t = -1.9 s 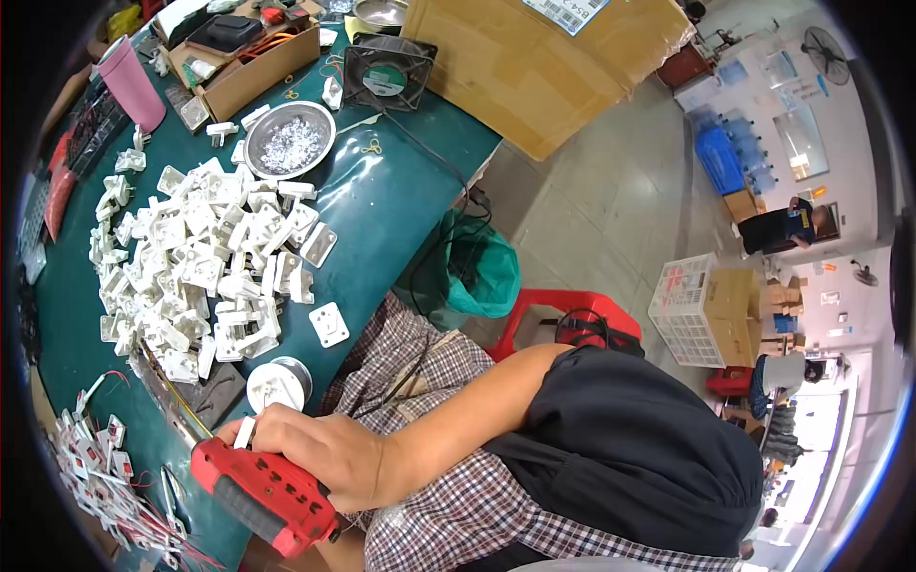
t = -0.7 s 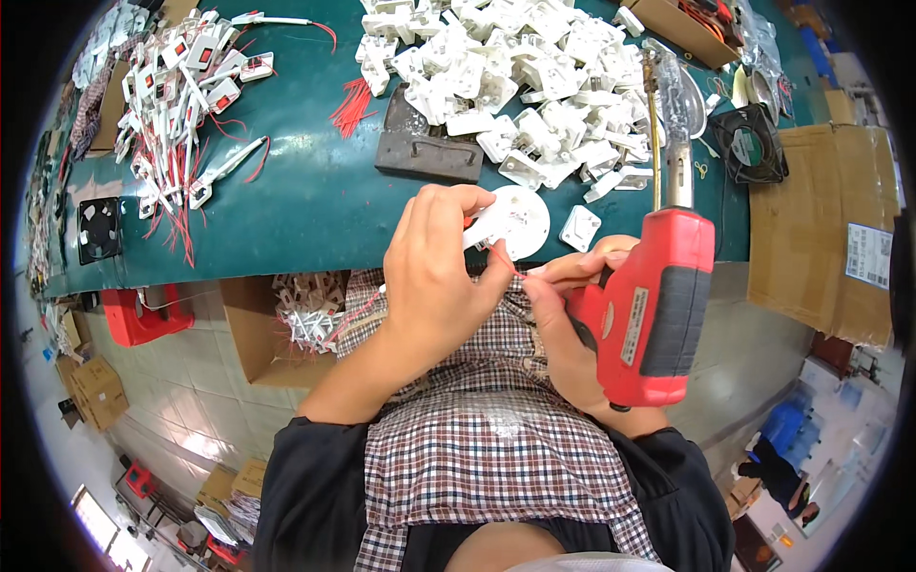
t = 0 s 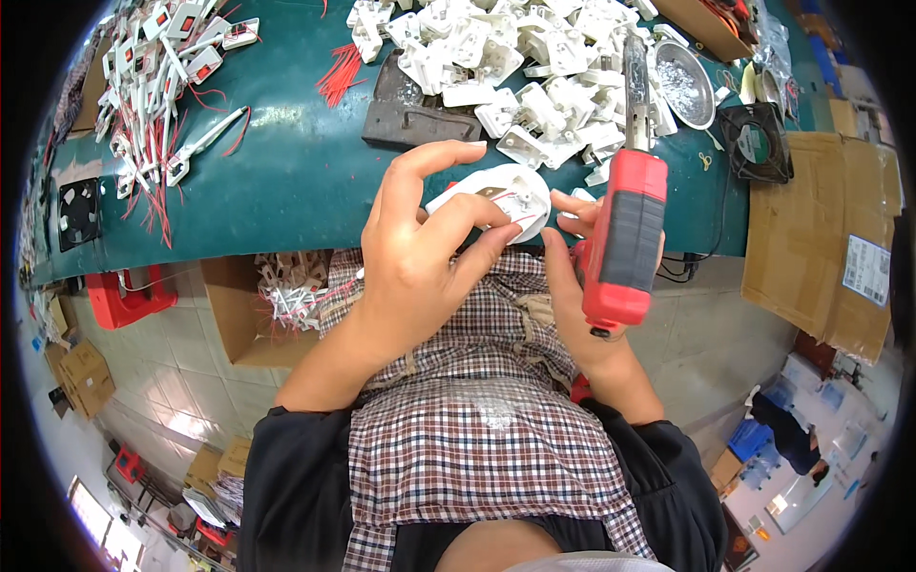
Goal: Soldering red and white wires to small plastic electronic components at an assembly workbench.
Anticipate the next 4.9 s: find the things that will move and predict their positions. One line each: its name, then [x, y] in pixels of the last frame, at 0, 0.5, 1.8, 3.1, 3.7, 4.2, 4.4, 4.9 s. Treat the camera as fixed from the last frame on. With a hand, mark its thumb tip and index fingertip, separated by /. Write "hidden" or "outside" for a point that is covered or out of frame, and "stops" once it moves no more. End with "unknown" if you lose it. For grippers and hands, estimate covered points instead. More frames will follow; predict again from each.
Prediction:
red soldering gun: [627, 229] [674, 256] [676, 339] [684, 339] [751, 329] [623, 226] [631, 221] [680, 244]
white switch housing with red wires: [472, 190] [480, 196] [489, 209] [491, 215] [491, 214] [480, 203] [472, 187] [368, 180]
white square plug base: [518, 204] [518, 204] [518, 204] [518, 204] [518, 204] [518, 204] [518, 204] [431, 212]
left hand: [495, 227]/[491, 220] [503, 225]/[497, 225] [515, 229]/[507, 229] [521, 236]/[513, 226] [518, 236]/[511, 227] [508, 228]/[501, 221] [506, 224]/[496, 211] [399, 229]/[378, 221]
right hand: [532, 236]/[584, 204] [589, 265]/[622, 227] [635, 353]/[645, 343] [650, 354]/[660, 336] [687, 336]/[698, 320] [575, 239]/[624, 215] [578, 235]/[627, 208] [574, 249]/[627, 214]

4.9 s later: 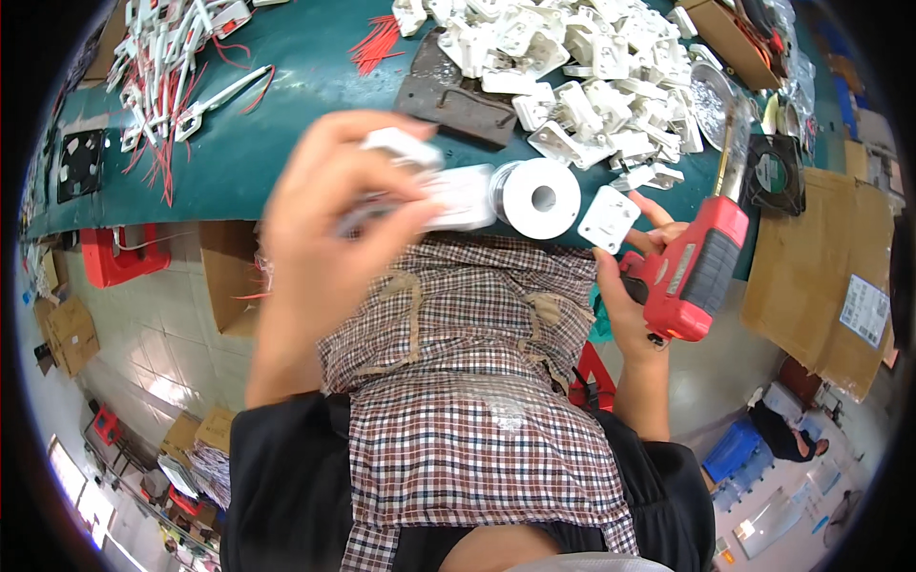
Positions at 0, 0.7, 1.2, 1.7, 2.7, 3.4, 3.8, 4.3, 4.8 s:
red soldering gun: [698, 260] [634, 210] [546, 194] [610, 201] [710, 197] [713, 251] [693, 356] [656, 367] [657, 363]
white switch housing with red wires: [190, 120] [199, 114] [185, 113] [224, 41] [531, 196] [485, 196] [506, 185] [514, 189] [517, 193]
white square plug base: [608, 219] [546, 211] [542, 207] [538, 204] [548, 215] stops
left hand: [421, 211]/[400, 200] [205, 141]/[201, 117] [188, 116]/[190, 106] [235, 85]/[200, 73] [556, 235]/[537, 179] [521, 217]/[492, 188] [523, 197]/[503, 169] [522, 194]/[511, 172] [525, 197]/[516, 173]
right hand: [591, 253]/[650, 224] [545, 233]/[601, 178] [536, 227]/[567, 169] [536, 238]/[590, 179] [579, 220]/[635, 165] [605, 256]/[655, 219] [611, 377]/[640, 322] [591, 376]/[616, 347] [593, 374]/[615, 349]

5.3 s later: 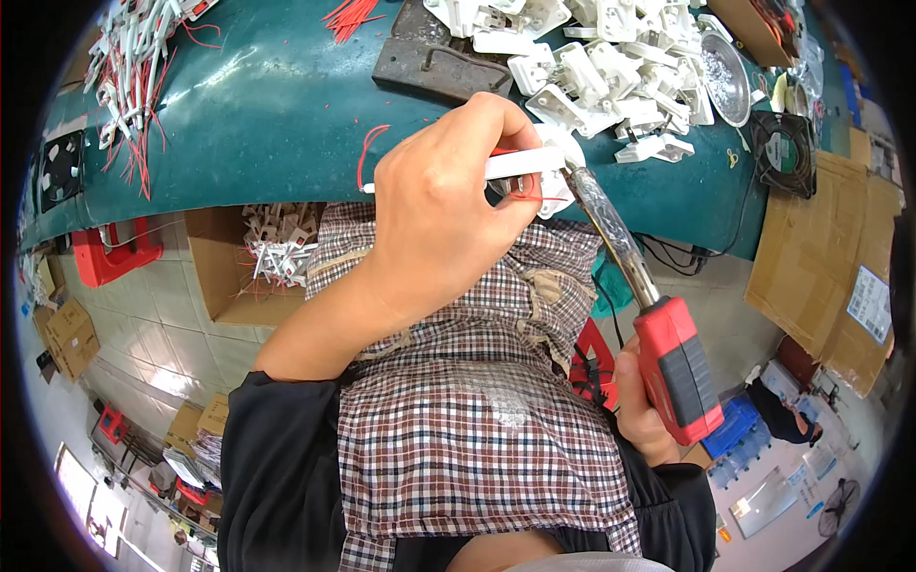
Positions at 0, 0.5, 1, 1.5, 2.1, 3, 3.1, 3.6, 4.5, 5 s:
red soldering gun: [673, 357] [667, 343] [671, 344] [720, 281] [688, 210] [651, 203] [656, 205] [741, 345] [702, 337] [703, 343]
left hand: [526, 169]/[517, 143] [523, 169]/[515, 148] [526, 167]/[519, 146] [525, 170]/[516, 144] [524, 178]/[543, 114] [527, 186]/[524, 184] [529, 188]/[527, 187] [533, 193]/[531, 191] [538, 199]/[537, 189] [537, 205]/[540, 188]
right hand: [604, 359]/[621, 339] [600, 352]/[615, 331] [605, 354]/[620, 342] [609, 278]/[661, 238] [567, 205]/[627, 180] [549, 208]/[625, 179] [553, 212]/[619, 181] [673, 364]/[690, 318] [654, 349]/[669, 335] [661, 360]/[674, 341]

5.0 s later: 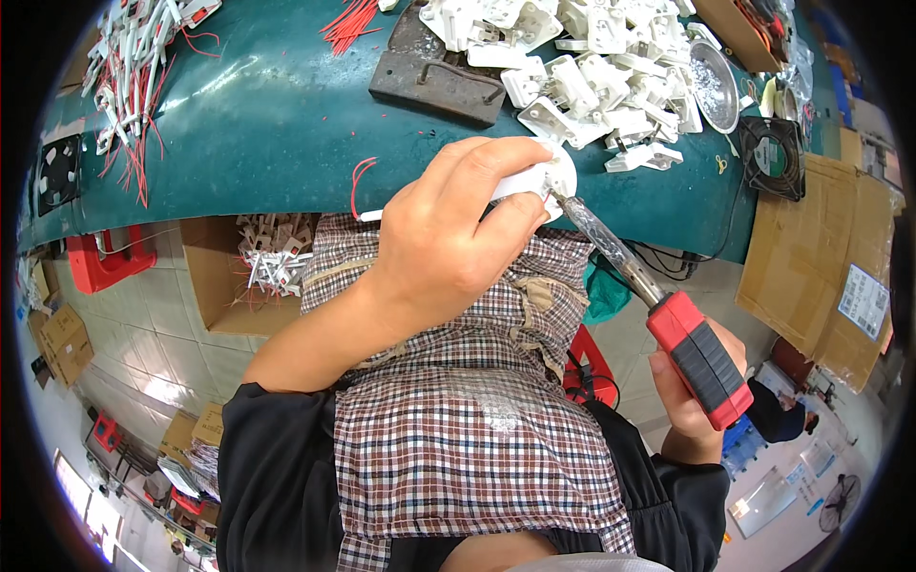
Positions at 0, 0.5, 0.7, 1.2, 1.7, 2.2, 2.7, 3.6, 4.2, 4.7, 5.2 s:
red soldering gun: [693, 346] [705, 353] [781, 353] [702, 180] [716, 184] [646, 150] [618, 172] [719, 188] [687, 206] [677, 215] [713, 330]
white switch housing with red wires: [515, 182] [515, 181] [514, 175] [508, 155] [315, 141] [233, 271] hidden hidden hidden hidden hidden
white switch housing with red wires: hidden hidden hidden hidden hidden hidden [153, 61] [514, 113] [510, 152] [481, 195] [491, 196]
white square plug base: [552, 180] [552, 180] [552, 180] [552, 180] [376, 194] hidden hidden hidden hidden hidden hidden
white square plug base: [627, 159] [627, 159] [627, 159] [627, 159] [637, 186] [551, 189] [536, 188] [548, 198] stops
left hand: [529, 215]/[531, 199] [528, 214]/[531, 199] [525, 211]/[529, 199] [528, 197]/[520, 189] [347, 181]/[320, 183] [219, 260]/[214, 257] [170, 62]/[156, 64] [488, 159]/[504, 110] [531, 188]/[517, 159] [507, 201]/[497, 163] [512, 181]/[500, 164]
right hand: [652, 363]/[664, 345] [654, 359]/[674, 342] [728, 349]/[743, 336] [663, 180]/[706, 162] [645, 176]/[685, 165] [578, 179]/[620, 151] [573, 182]/[629, 157] [557, 170]/[640, 120] [551, 203]/[600, 163] [564, 227]/[611, 190] [625, 336]/[656, 297]

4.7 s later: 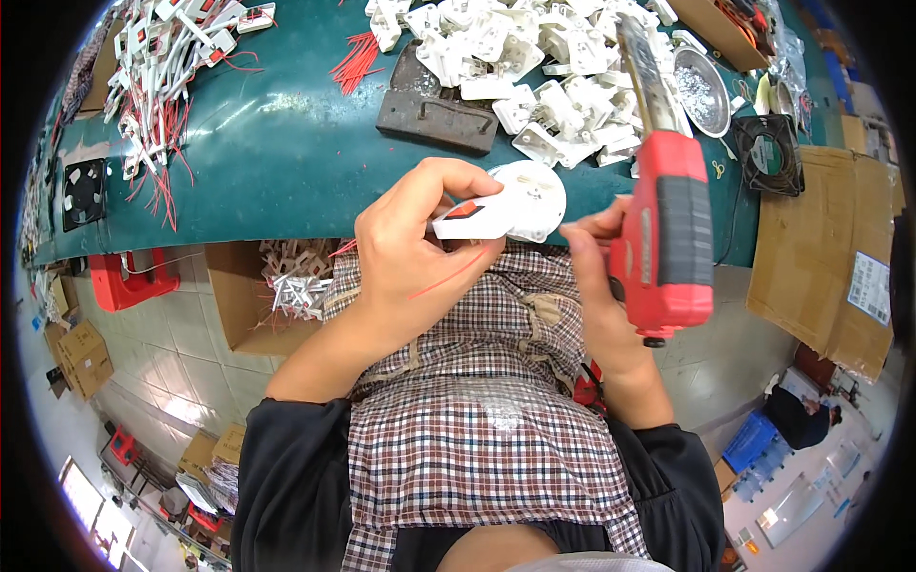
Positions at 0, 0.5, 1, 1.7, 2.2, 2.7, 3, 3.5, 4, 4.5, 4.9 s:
red soldering gun: [667, 222] [710, 331] [696, 363] [657, 358] [657, 354] [671, 357] [662, 353] [685, 363] [683, 303] [703, 249] [663, 226]
white switch housing with red wires: [478, 216] [489, 217] [493, 216] [500, 206] [500, 201] [500, 197] [501, 195] [503, 197] [499, 196] [498, 191] [484, 164]
left hand: [503, 221]/[490, 187] [508, 203]/[495, 187] [508, 211]/[495, 186] [509, 198]/[496, 182] [509, 197]/[496, 181] [509, 200]/[498, 179] [508, 198]/[499, 180] [509, 202]/[500, 182] [512, 201]/[497, 179] [510, 214]/[498, 166] [486, 196]/[513, 181]
right hand: [560, 242]/[602, 203] [624, 342]/[652, 303] [617, 370]/[627, 354] [591, 374]/[610, 343] [591, 371]/[603, 357] [601, 375]/[609, 357] [598, 372]/[607, 354] [609, 378]/[620, 365] [534, 305]/[595, 243] [567, 229]/[619, 196] [566, 220]/[597, 199]

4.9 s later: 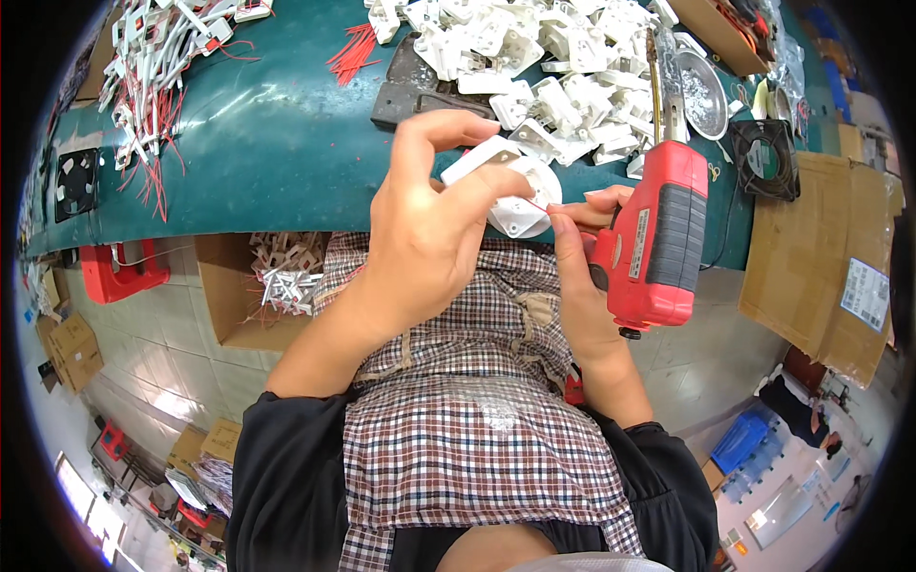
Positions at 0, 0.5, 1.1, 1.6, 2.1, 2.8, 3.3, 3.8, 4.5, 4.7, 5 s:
red soldering gun: [658, 226] [624, 234] [719, 320] [689, 355] [686, 349] [694, 345] [726, 351] [716, 193] [720, 215] [663, 191] [638, 173]
white switch housing with red wires: [479, 160] [484, 173] [497, 179] [502, 176] [507, 173] [505, 173] [504, 171] [501, 171] [468, 162] [303, 164] [244, 266]
white square plug base: [522, 212] [522, 212] [522, 212] [522, 212] [522, 212] [522, 212] [522, 212] [522, 212] [536, 200] [369, 205] [265, 285]
white square plug base: [637, 166] [637, 166] [637, 166] [637, 166] [637, 166] [637, 166] [637, 166] [637, 166] [606, 213] [551, 209] [548, 206]
left hand: [481, 192]/[509, 177] [508, 212]/[503, 202] [512, 213]/[506, 211] [516, 216]/[513, 211] [515, 216]/[512, 214] [515, 213]/[511, 213] [518, 216]/[511, 213] [509, 215]/[501, 212] [509, 214]/[490, 207] [338, 217]/[324, 218] [226, 264]/[213, 269]
right hand: [561, 218]/[593, 197] [528, 233]/[599, 204] [642, 326]/[664, 285] [636, 369]/[648, 349] [641, 359]/[652, 343] [645, 356]/[654, 346] [666, 364]/[674, 350] [671, 194]/[712, 184] [618, 205]/[656, 186] [565, 201]/[616, 174] [570, 199]/[619, 171]

